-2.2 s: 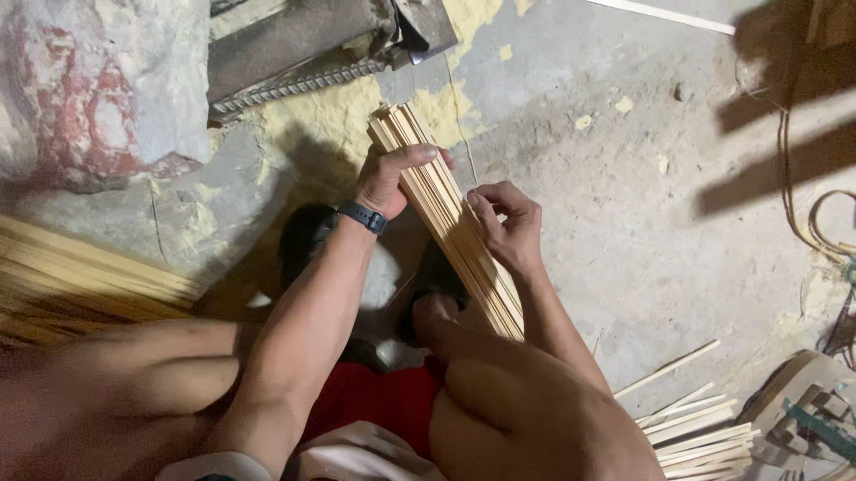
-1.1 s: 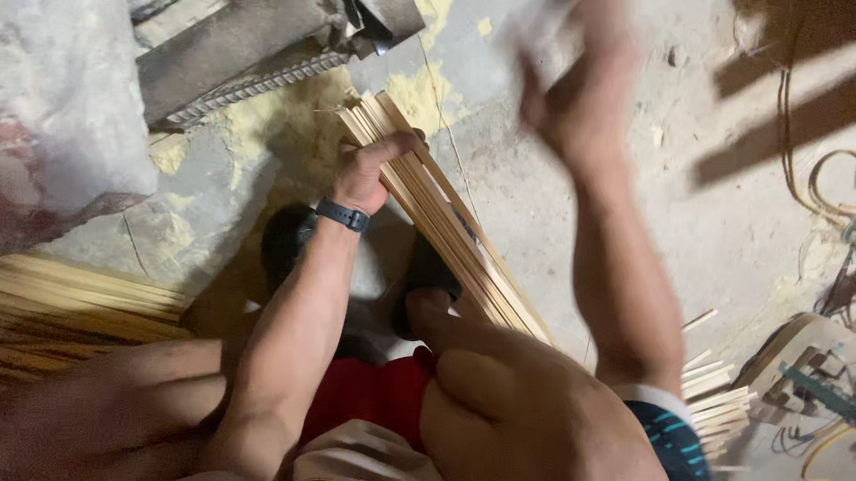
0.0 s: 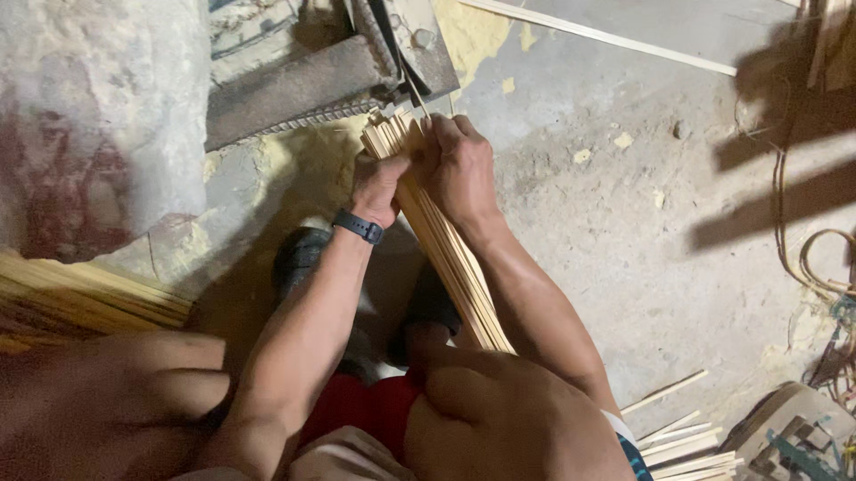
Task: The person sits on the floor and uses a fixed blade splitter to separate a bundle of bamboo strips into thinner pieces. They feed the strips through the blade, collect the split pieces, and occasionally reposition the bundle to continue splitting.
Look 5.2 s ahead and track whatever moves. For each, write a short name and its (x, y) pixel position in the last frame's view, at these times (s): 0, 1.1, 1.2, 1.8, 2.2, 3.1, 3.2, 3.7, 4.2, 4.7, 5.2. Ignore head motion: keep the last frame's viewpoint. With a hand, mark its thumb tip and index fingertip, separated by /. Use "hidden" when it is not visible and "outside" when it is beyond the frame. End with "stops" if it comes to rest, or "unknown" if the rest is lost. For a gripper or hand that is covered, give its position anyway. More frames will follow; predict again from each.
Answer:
single bamboo strip: (451, 171) (519, 235) (519, 235) (519, 235) (519, 235) (519, 235) (519, 235) hidden hidden hidden hidden
single bamboo strip: hidden hidden hidden (455, 167) (473, 176) hidden hidden hidden hidden hidden hidden
left hand: (412, 155)/(413, 142) (428, 155)/(423, 142) (431, 156)/(428, 143) (416, 158)/(420, 144) (430, 158)/(429, 146) (420, 160)/(422, 149) (420, 160)/(422, 146) (428, 161)/(435, 144) (427, 157)/(425, 141) (418, 163)/(422, 155) (436, 164)/(435, 148)
right hand: (434, 134)/(432, 134) (461, 178)/(465, 163) (469, 201)/(477, 182) (436, 142)/(435, 126) (465, 187)/(459, 166) (437, 147)/(446, 151) (437, 147)/(444, 148) (470, 179)/(467, 177) (472, 166)/(470, 155) (446, 139)/(451, 149) (462, 207)/(471, 187)

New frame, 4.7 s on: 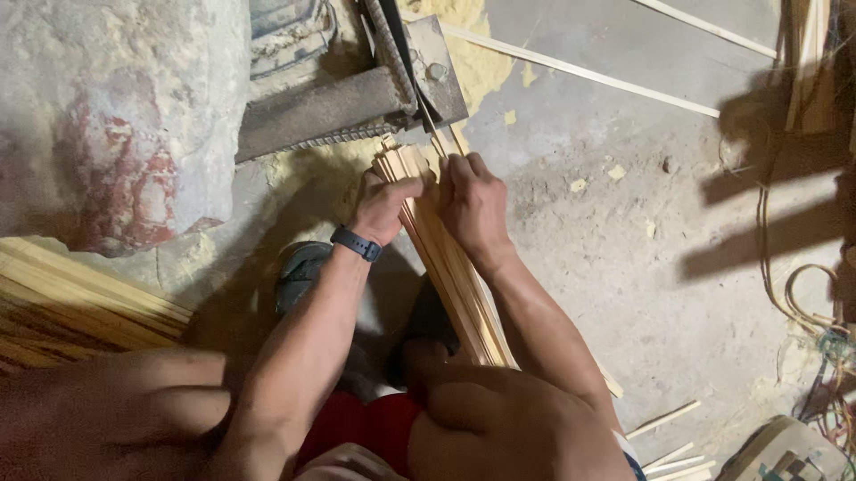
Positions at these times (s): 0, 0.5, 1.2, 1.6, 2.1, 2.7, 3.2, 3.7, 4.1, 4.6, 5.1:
left hand: (418, 186)/(422, 178) (436, 186)/(435, 171) (425, 179)/(426, 173) (429, 180)/(426, 173) (425, 186)/(423, 173) (435, 187)/(435, 170) (422, 184)/(423, 171) (428, 182)/(432, 168) (424, 184)/(420, 184) (435, 181)/(433, 162) (415, 175)/(425, 164)
right hand: (446, 164)/(451, 173) (459, 228)/(468, 210) (461, 187)/(465, 179) (468, 192)/(466, 184) (470, 195)/(467, 192) (466, 236)/(462, 220) (438, 166)/(442, 166) (462, 205)/(457, 196) (457, 178)/(455, 178) (461, 214)/(465, 211) (436, 156)/(440, 152)

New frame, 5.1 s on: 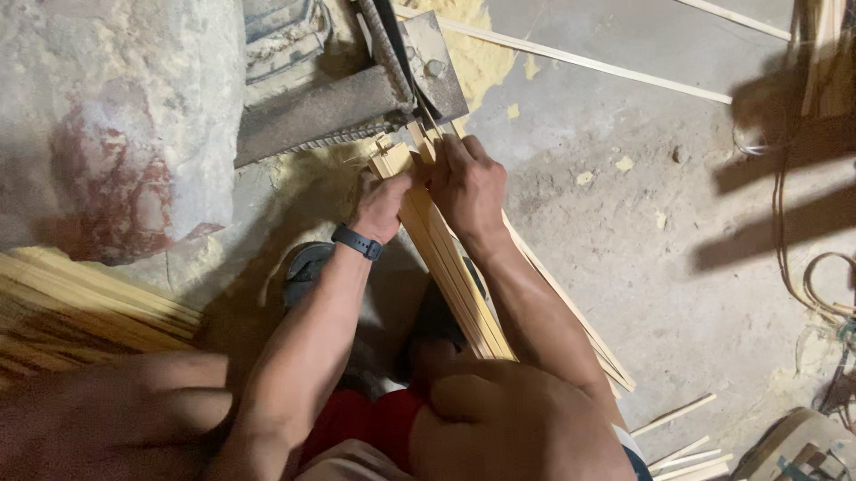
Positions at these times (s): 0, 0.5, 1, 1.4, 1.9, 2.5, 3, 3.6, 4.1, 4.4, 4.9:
left hand: (416, 171)/(425, 158) (427, 178)/(432, 164) (427, 178)/(415, 170) (421, 179)/(425, 168) (434, 176)/(434, 160) (430, 169)/(433, 167) (428, 181)/(421, 185) (429, 177)/(440, 175) (433, 176)/(430, 164) (423, 186)/(431, 161) (434, 186)/(431, 181)
right hand: (435, 150)/(439, 146) (463, 196)/(462, 190) (469, 208)/(473, 196) (456, 176)/(457, 176) (473, 222)/(478, 202) (471, 199)/(474, 187) (447, 155)/(449, 156) (469, 181)/(466, 180) (479, 214)/(485, 198) (463, 171)/(462, 179) (477, 220)/(481, 198)

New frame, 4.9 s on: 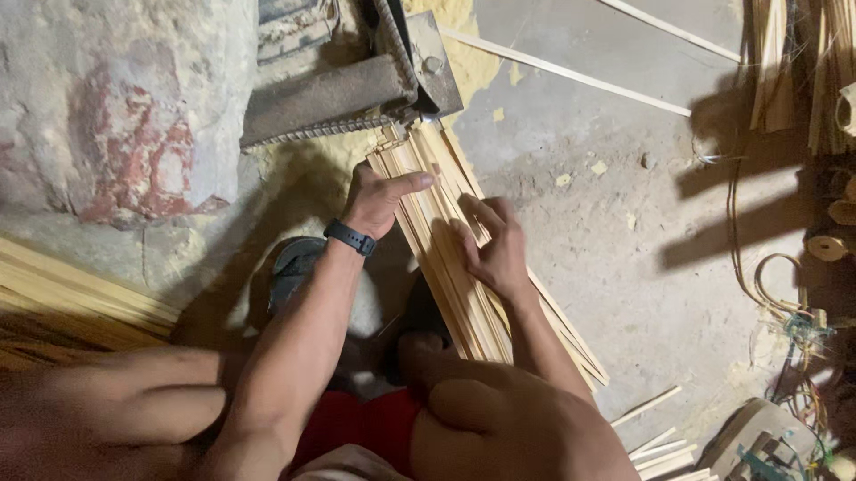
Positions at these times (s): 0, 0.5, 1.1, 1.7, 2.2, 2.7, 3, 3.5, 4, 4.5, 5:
right hand: (465, 215)/(469, 194) (468, 205)/(466, 195) (457, 187)/(457, 178) (455, 179)/(457, 176) (441, 154)/(447, 171) (455, 222)/(457, 196) (443, 164)/(443, 158) (459, 222)/(459, 198) (452, 177)/(447, 168) (456, 183)/(455, 186) (466, 204)/(469, 186)

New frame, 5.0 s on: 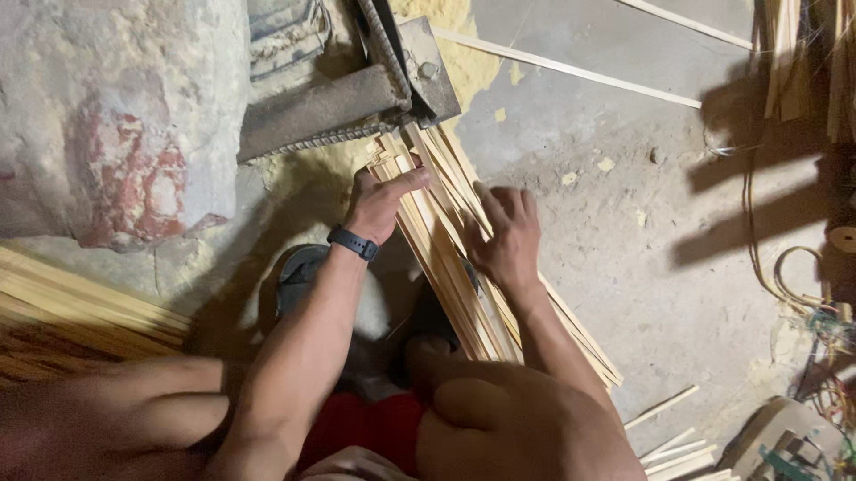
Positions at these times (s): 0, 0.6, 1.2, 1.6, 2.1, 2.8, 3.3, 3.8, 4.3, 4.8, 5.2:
left hand: (424, 177)/(423, 172) (421, 180)/(421, 172) (421, 180)/(427, 171) (421, 175)/(419, 166) (417, 186)/(405, 182) (424, 182)/(402, 172) (429, 180)/(420, 171) (403, 187)/(388, 181) (424, 176)/(427, 172) (423, 168)/(416, 166) (418, 192)/(421, 170)
right hand: (467, 207)/(470, 188) (437, 168)/(440, 171) (453, 173)/(452, 168) (469, 202)/(468, 193) (441, 156)/(441, 160) (466, 192)/(458, 200) (469, 212)/(474, 192) (425, 164)/(433, 155) (458, 209)/(455, 203) (466, 194)/(466, 188) (449, 171)/(451, 174)

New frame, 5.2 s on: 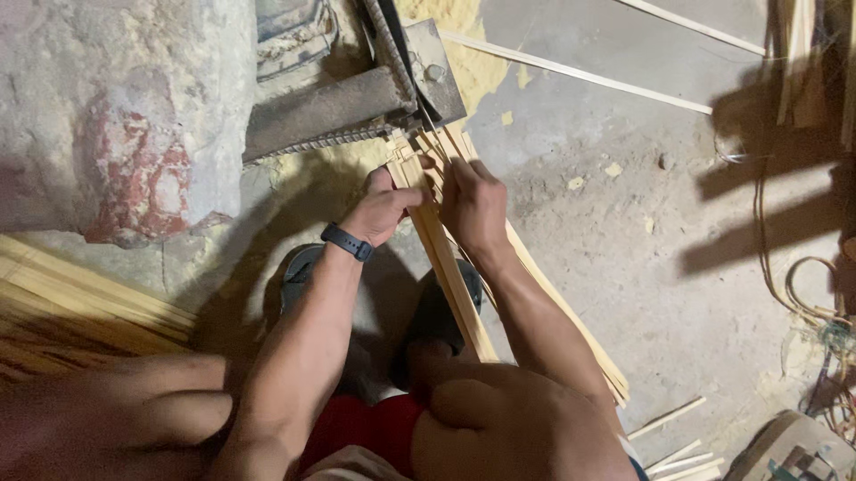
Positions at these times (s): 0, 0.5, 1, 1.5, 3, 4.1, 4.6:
bundle of bamboo strips: (441, 261) (444, 239) (434, 246) (425, 251) (439, 249) (442, 251) (434, 253)
left hand: (421, 194)/(425, 172) (436, 176)/(433, 148) unknown
right hand: (451, 173)/(453, 177) (470, 219)/(477, 203) (474, 206)/(469, 196) (442, 159)/(444, 171) (453, 211)/(455, 201) (455, 182)/(454, 183) (464, 206)/(466, 191)

